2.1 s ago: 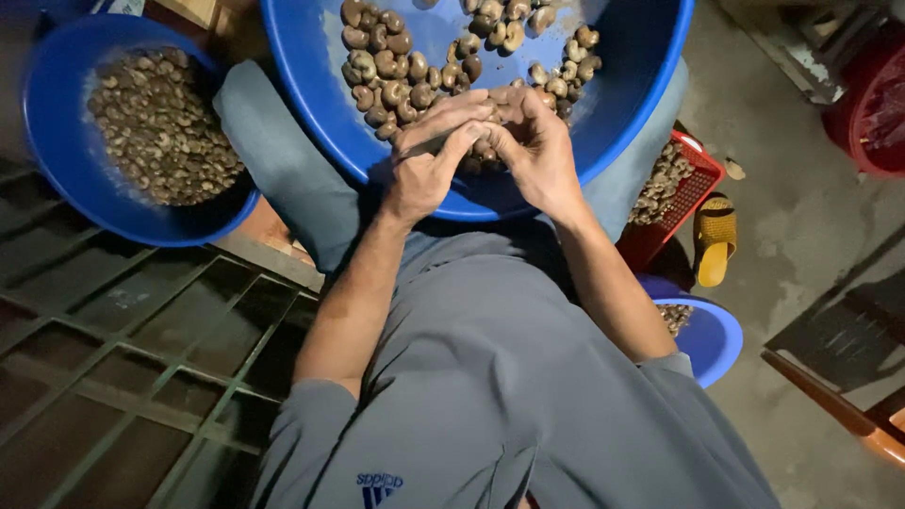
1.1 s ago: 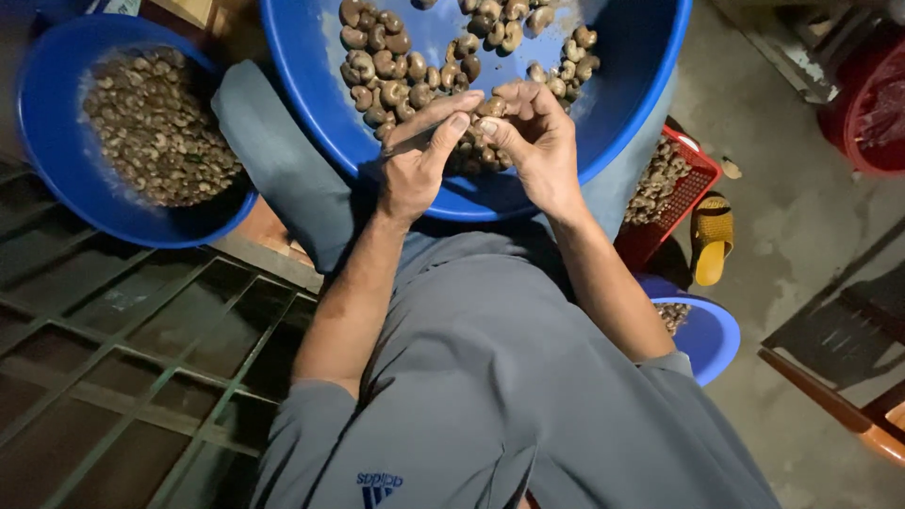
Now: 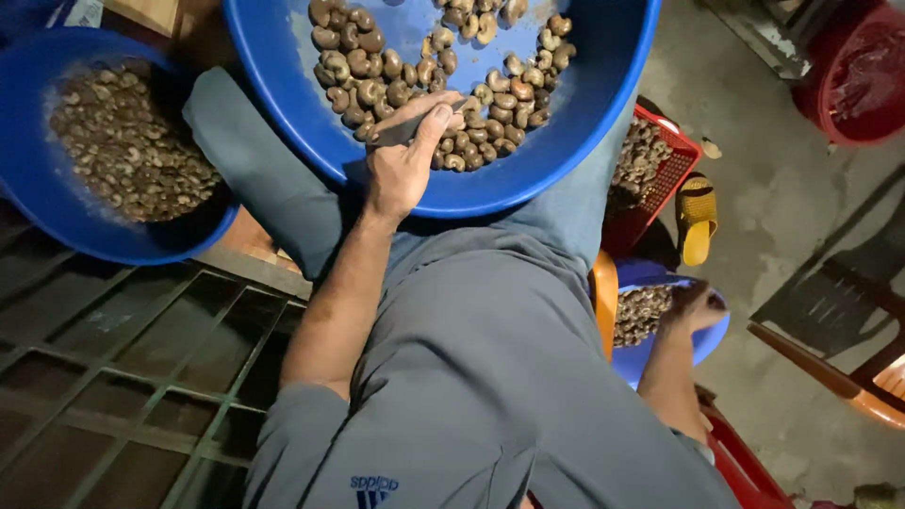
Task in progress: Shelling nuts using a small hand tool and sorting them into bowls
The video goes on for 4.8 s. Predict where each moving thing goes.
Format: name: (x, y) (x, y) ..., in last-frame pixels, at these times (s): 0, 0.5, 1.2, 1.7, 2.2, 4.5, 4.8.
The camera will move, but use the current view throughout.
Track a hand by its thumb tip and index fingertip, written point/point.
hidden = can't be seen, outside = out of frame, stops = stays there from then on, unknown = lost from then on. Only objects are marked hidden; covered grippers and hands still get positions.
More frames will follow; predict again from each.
left hand: (442, 113)/(455, 96) (446, 109)/(459, 95) (432, 103)/(444, 87) (434, 113)/(452, 93) (441, 115)/(455, 97) (440, 111)/(456, 96) (421, 105)/(435, 85)
right hand: (704, 284)/(714, 290) (701, 263)/(719, 263) (484, 96)/(475, 81) (458, 109)/(478, 103) (463, 113)/(467, 96) (709, 294)/(722, 286) (668, 124)/(673, 106)

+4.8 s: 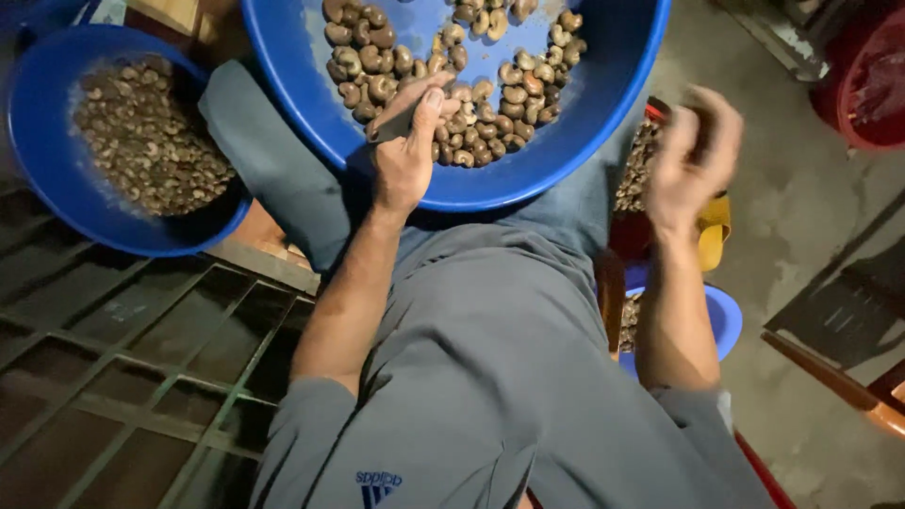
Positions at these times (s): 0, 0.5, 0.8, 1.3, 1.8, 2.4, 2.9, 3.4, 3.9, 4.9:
left hand: (432, 100)/(446, 81) (435, 89)/(448, 73) (432, 90)/(442, 71) (451, 100)/(460, 86) (456, 102)/(467, 85) (451, 102)/(463, 84) (446, 106)/(456, 85) (443, 104)/(452, 81) (438, 101)/(450, 80) (438, 106)/(451, 88)
right hand: (681, 122)/(686, 104) (480, 113)/(462, 83) (468, 81)/(469, 61) (463, 98)/(459, 71) (478, 97)/(472, 70) (460, 110)/(463, 70) (464, 109)/(465, 77) (464, 109)/(462, 78) (474, 100)/(464, 77) (467, 109)/(467, 78)

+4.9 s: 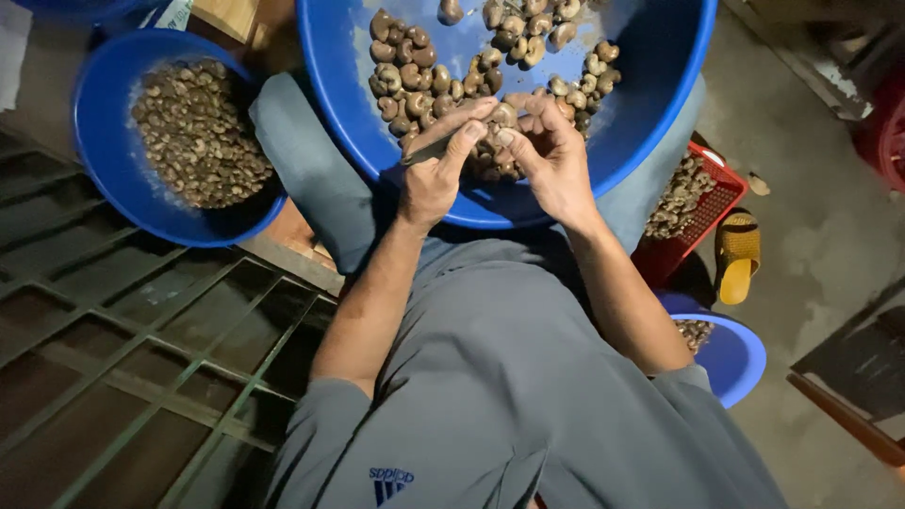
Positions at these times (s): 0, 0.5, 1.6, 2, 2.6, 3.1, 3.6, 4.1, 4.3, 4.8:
small metal shelling knife: (433, 148) (436, 148) (451, 153) (444, 145) (449, 144) (433, 140) (421, 132) (411, 133) (411, 135) (440, 149)
brown cashew nut: (502, 119) (505, 119) (520, 125) (663, 144) hidden hidden hidden hidden hidden hidden
brown cashew nut: hidden hidden hidden hidden hidden hidden hidden hidden (470, 108) (498, 105)
left hand: (475, 128)/(489, 112) (481, 132)/(496, 115) (500, 129)/(510, 116) (487, 122)/(504, 106) (498, 129)/(508, 117) (476, 115)/(486, 101) (449, 113)/(460, 88) (436, 111)/(444, 84) (441, 112)/(448, 86) (476, 129)/(490, 109)
right hand: (503, 132)/(505, 103) (510, 130)/(507, 128) (522, 118)/(510, 108) (668, 141)/(681, 123) (690, 343)/(682, 357) (707, 192)/(746, 175) (497, 105)/(493, 63) (471, 119)/(461, 99) (467, 107)/(472, 98) (503, 116)/(496, 89)

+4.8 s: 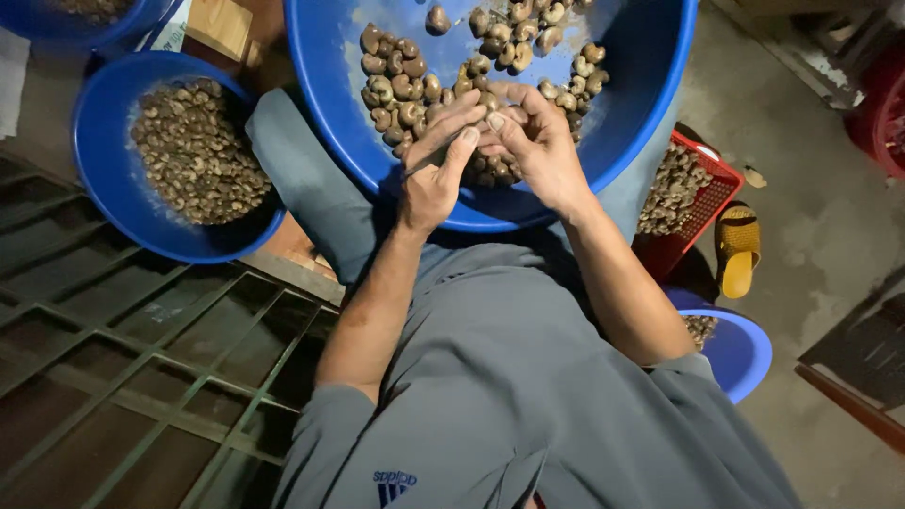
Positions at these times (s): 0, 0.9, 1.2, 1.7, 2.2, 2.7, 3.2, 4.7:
brown cashew nut: (489, 109) (494, 117) (501, 117) (497, 118) (491, 125) (496, 128) (502, 130) hidden
left hand: (468, 133)/(481, 113) (473, 136)/(487, 117) (475, 139)/(488, 119) (466, 136)/(478, 114) (467, 132)/(481, 117) (476, 141)/(490, 123) (482, 141)/(497, 123) (463, 128)/(475, 105)
right hand: (495, 119)/(487, 93) (496, 136)/(494, 104) (502, 131)/(495, 107) (504, 133)/(495, 106) (490, 139)/(496, 105) (496, 134)/(502, 116) (501, 137)/(503, 106) (742, 209)/(756, 202)

